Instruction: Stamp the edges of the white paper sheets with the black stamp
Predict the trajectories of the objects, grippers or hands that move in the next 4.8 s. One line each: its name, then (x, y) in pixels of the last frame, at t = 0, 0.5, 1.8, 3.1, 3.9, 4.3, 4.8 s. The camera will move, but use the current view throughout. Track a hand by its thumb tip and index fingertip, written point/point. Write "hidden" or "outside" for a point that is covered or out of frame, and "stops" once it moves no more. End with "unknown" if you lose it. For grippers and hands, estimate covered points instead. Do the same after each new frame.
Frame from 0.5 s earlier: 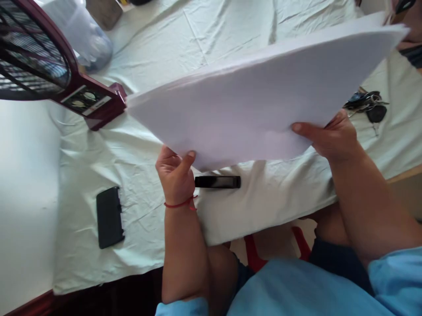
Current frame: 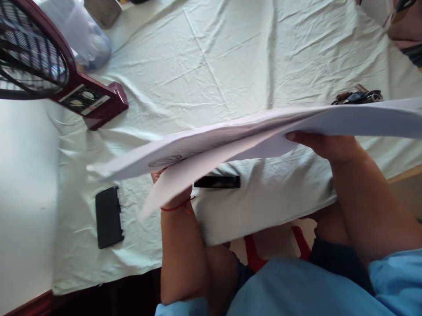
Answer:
stack of white paper sheets: (247, 139) (253, 123) (260, 90) (279, 103) (277, 113) (275, 117) (280, 94)
black stapler-like stamp: (217, 182) (217, 182) (217, 182) (213, 171) (205, 170) (207, 171) (212, 185)

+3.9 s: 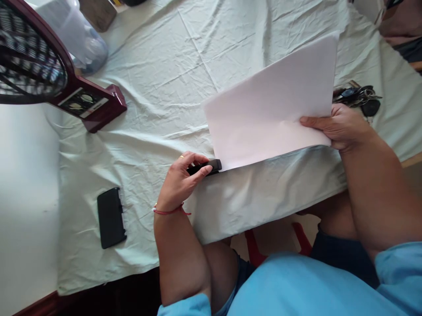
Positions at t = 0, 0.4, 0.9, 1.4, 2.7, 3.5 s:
stack of white paper sheets: (274, 111) (271, 114) (276, 91) (261, 97) (261, 94) (255, 101)
black stapler-like stamp: (204, 168) (206, 169) (212, 183) stops
left hand: (211, 166)/(209, 164) (214, 167)/(209, 169) (211, 156)/(206, 163) (205, 143)/(199, 158) (210, 145)/(206, 150) (188, 138)/(190, 147)
right hand: (296, 123)/(300, 116) (293, 123)/(298, 117) (294, 112)/(304, 100) (287, 110)/(292, 104) (289, 109)/(293, 101) (284, 114)/(288, 106)

